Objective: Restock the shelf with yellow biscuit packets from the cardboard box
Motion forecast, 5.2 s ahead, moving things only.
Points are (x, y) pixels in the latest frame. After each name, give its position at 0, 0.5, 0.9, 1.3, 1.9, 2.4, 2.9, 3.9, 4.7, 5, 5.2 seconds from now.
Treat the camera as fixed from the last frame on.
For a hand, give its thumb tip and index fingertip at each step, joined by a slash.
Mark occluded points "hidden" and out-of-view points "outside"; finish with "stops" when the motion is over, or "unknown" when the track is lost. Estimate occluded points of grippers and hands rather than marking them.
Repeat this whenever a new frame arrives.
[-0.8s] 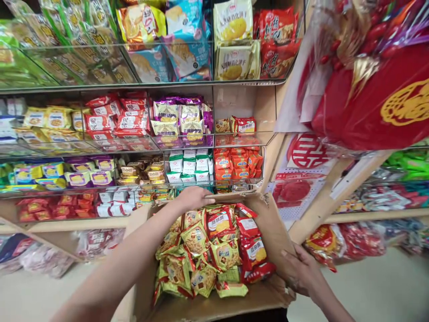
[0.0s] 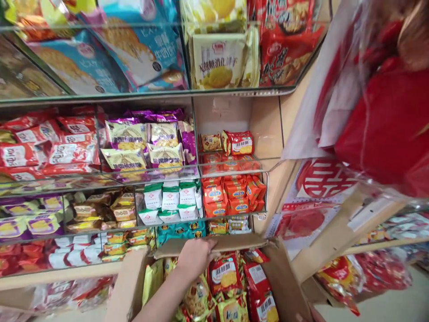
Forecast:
open cardboard box: (214, 291) (209, 261) (203, 319) stops
small stack of yellow biscuit packets: (212, 142) (212, 142) (212, 142) (221, 142) (216, 145) (208, 142) (251, 133) (217, 299) (224, 288) stops
left hand: (219, 250)/(216, 245) (201, 239)/(207, 228) (160, 241)/(170, 229) (177, 205)/(194, 198) (241, 164)/(227, 153) (235, 154)/(228, 155) unknown

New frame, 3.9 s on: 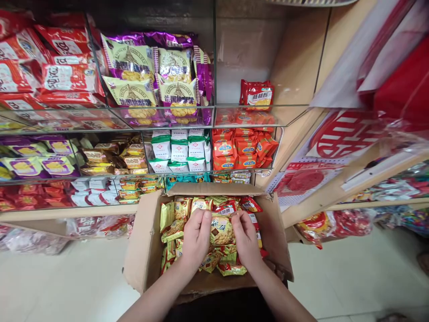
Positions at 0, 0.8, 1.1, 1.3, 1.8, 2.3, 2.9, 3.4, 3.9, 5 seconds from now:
small stack of yellow biscuit packets: (221, 228) (228, 220) (229, 219) (229, 219) (224, 214) (232, 217) (231, 219) (249, 132) (221, 92) (226, 94)
left hand: (209, 213)/(209, 228) (212, 203)/(214, 212) (212, 196)/(214, 203) (210, 195)/(214, 201) (203, 197)/(206, 204) (213, 197)/(213, 204) (205, 199)/(207, 203) (206, 130)/(211, 122) (194, 120)/(199, 117) (195, 232)/(201, 231)
right hand: (235, 216)/(233, 221) (250, 203)/(248, 208) (254, 201)/(249, 208) (254, 201)/(248, 209) (242, 202)/(239, 210) (254, 201)/(250, 215) (259, 205)/(252, 219) (267, 140)/(273, 113) (220, 94)/(219, 83) (236, 215)/(235, 218)

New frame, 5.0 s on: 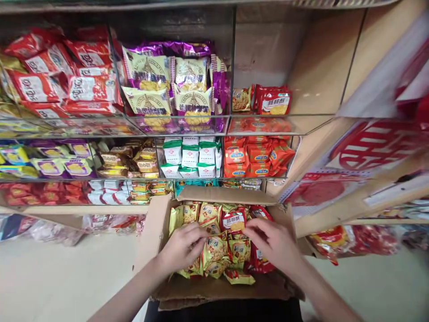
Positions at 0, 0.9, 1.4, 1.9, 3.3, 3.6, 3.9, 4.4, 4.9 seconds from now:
yellow biscuit packet: (214, 246) (236, 231) (241, 224) (241, 225) (242, 96) (237, 99) (237, 97) (242, 96) (242, 96)
yellow biscuit packet: hidden hidden hidden hidden hidden hidden hidden (206, 240) (216, 234)
left hand: (205, 239)/(212, 238) (230, 230)/(221, 210) (220, 196)/(226, 203) (214, 196)/(218, 207) (226, 117)/(215, 109) (224, 115)/(214, 110) (224, 115)/(213, 110) (227, 124)/(231, 116) (214, 231)/(212, 212)
right hand: (249, 225)/(248, 227) (248, 220)/(244, 224) (262, 206)/(260, 214) (265, 208)/(261, 218) (239, 102)/(241, 93) (238, 94)/(235, 89) (231, 106)/(233, 89) (244, 138)/(240, 126) (226, 242)/(225, 232)

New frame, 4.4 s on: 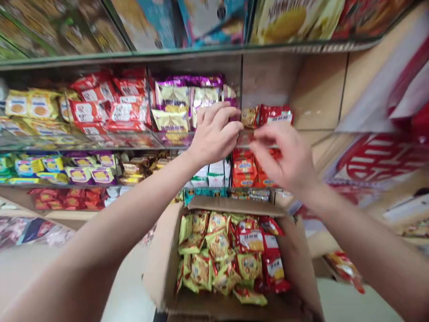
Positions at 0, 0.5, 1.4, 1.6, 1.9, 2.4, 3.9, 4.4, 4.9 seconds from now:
yellow biscuit packet: (219, 244) (224, 246) (280, 209) (283, 218) (293, 198) (248, 116) stops
left hand: (238, 142)/(241, 135) (222, 243)/(220, 223) (264, 187)/(261, 195) (257, 196)/(256, 204) (254, 173)/(254, 176) (219, 137)/(219, 124) (228, 136)/(222, 134) (226, 139)/(224, 133) (221, 139)/(219, 131)
right hand: (253, 154)/(249, 143) (234, 256)/(233, 245) (309, 203)/(285, 195) (314, 210)/(299, 207) (295, 201)/(302, 183) (252, 112)/(253, 108) (254, 268)/(252, 258) (260, 250)/(266, 238) (254, 261)/(247, 251)

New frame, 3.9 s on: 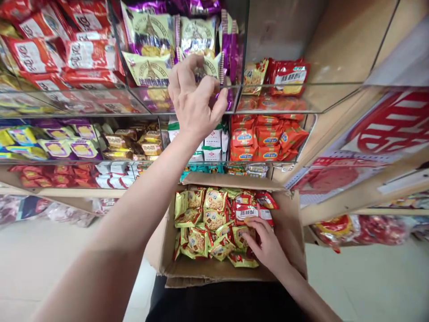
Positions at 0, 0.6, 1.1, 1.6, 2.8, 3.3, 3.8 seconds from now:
yellow biscuit packet: (242, 237) (242, 237) (239, 231) (248, 242) hidden (326, 158) (253, 49)
red biscuit packet: (247, 213) (254, 212) (265, 203) stops
left hand: (224, 91)/(216, 90) (221, 94)/(218, 87) (214, 95)/(212, 84) (223, 142)/(230, 126) unknown
right hand: (247, 234)/(246, 226) (254, 219)/(260, 208) (247, 229)/(241, 220) (243, 235)/(247, 233) unknown

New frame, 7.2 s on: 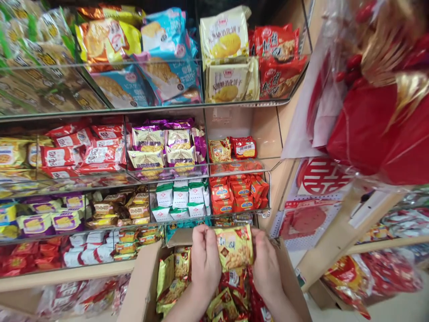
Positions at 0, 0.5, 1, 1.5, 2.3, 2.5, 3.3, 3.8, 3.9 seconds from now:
yellow biscuit packet: (234, 247) (274, 204) (218, 154) (216, 155) (221, 148) (219, 148) (219, 155) stops
left hand: (207, 232)/(210, 236) (187, 221)/(184, 212) (186, 179)/(188, 168) stops
right hand: (257, 237)/(244, 239) (276, 199)/(281, 183) (221, 153)/(214, 148) (219, 163)/(211, 143) (219, 142)/(219, 138) (223, 139)/(225, 137) (221, 161)/(218, 147) (222, 166)/(225, 147) (222, 165)/(224, 147)

